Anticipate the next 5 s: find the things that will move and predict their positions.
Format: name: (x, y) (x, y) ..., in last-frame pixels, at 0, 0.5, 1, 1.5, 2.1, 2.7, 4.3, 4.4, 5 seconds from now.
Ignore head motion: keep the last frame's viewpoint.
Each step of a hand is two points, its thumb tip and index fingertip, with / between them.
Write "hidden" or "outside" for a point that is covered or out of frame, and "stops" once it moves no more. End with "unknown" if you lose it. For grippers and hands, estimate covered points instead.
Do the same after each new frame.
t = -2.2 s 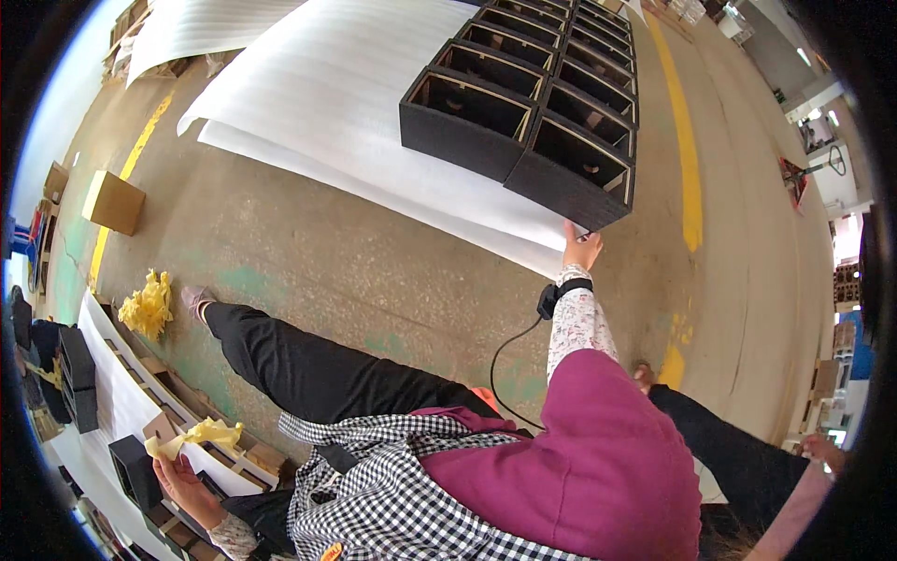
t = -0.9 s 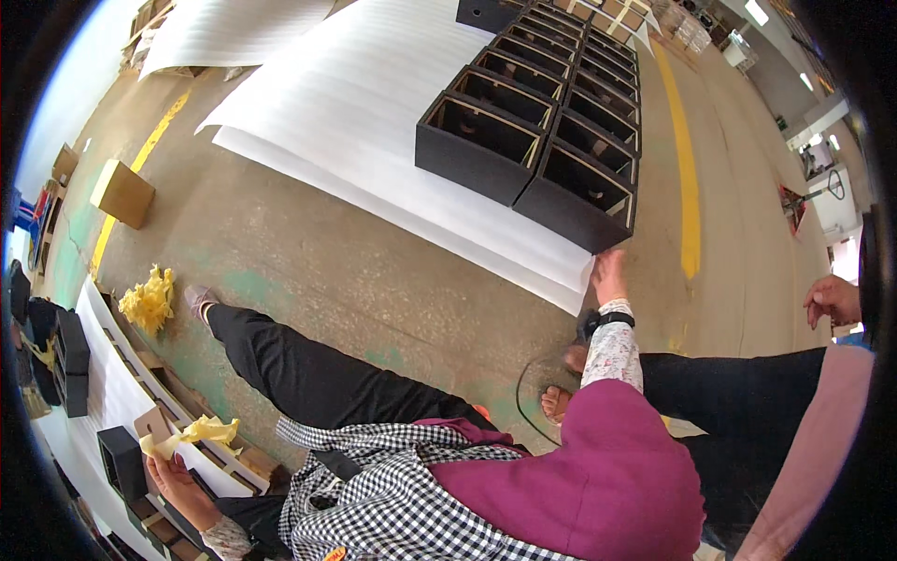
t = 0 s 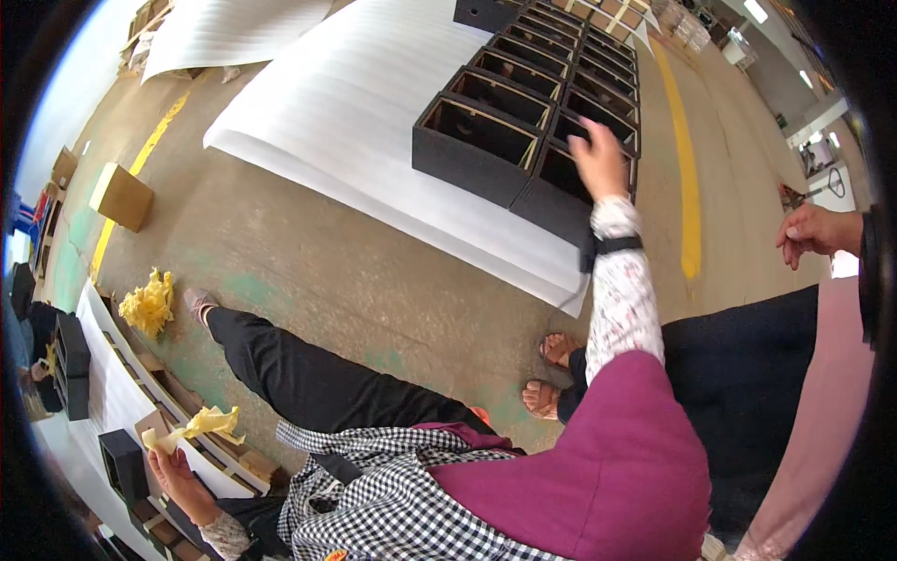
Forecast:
crumpled yellow masking tape strip: (200, 424) (200, 451) (193, 439) (233, 542) (218, 524) (191, 460) (205, 477) (205, 476) (211, 473)
left hand: (157, 454)/(154, 442) (163, 478)/(159, 468) (158, 469)/(156, 457) (194, 553)/(190, 547) outside/(227, 557) (218, 509)/(193, 522) (179, 483)/(169, 491) stops
right hand: (575, 139)/(586, 118) (510, 129)/(515, 114) (322, 153)/(308, 112) outside/(179, 544) (208, 550)/(213, 545) (195, 498)/(191, 497) (170, 479)/(179, 482) (172, 481)/(181, 485) (166, 488)/(176, 492)

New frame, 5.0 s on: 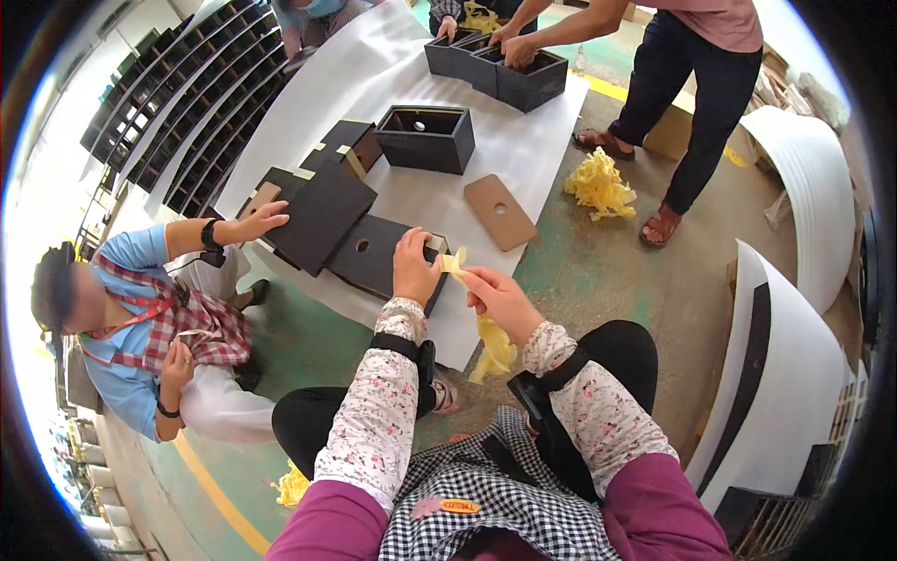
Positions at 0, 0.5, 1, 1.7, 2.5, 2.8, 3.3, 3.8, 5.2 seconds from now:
crumpled yellow masking tape strip: (489, 337) (463, 327) (370, 294) (431, 329) (446, 361) (432, 343) (415, 334) (432, 340) (430, 347)
open black box: (320, 216) (320, 216) (320, 216) (344, 237) (387, 129) (750, 232) (801, 426) (787, 440) (787, 440)
open black box: (425, 139) (425, 139) (425, 139) (425, 139) (425, 139) (425, 139) (425, 139) (425, 139) (453, 123)
left hand: (437, 257)/(428, 242) (432, 288)/(430, 258) (321, 283)/(335, 289) (418, 328)/(421, 326) (396, 324)/(391, 329) (391, 308)/(377, 315) (381, 305)/(375, 307) (401, 313)/(391, 306) (408, 333)/(400, 322)
right hand: (467, 275)/(455, 279) (425, 276)/(431, 277) (367, 209)/(381, 199) (367, 204)/(386, 216) (476, 111)/(449, 111) (793, 223)/(775, 203) (799, 398)/(802, 405) (792, 361)/(801, 353) (463, 161)/(476, 150)

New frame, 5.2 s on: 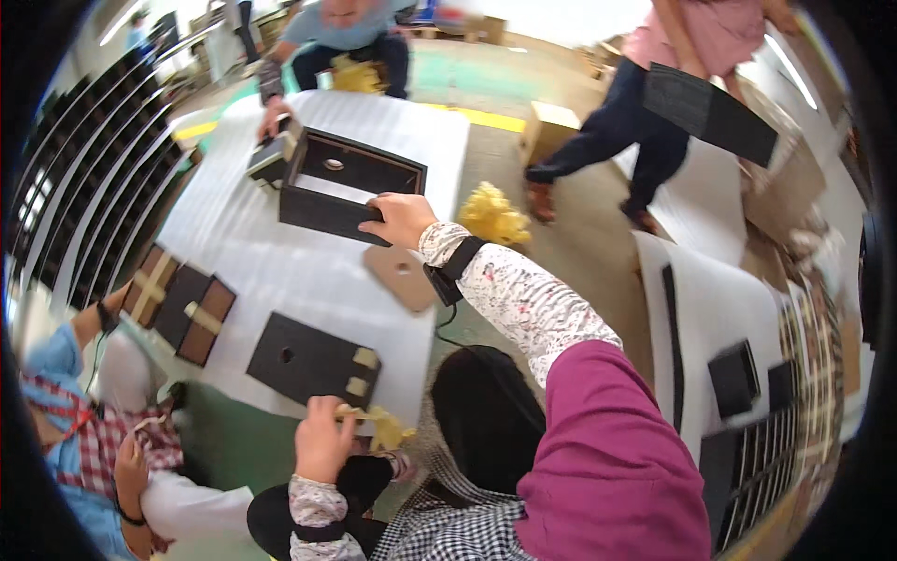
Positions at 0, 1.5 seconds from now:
crumpled yellow masking tape strip: (378, 425) (353, 414)
open black box: (350, 188) (714, 386)
left hand: (352, 417)/(339, 408) (316, 397)/(302, 389)
right hand: (366, 228)/(376, 213) (704, 402)/(715, 394)

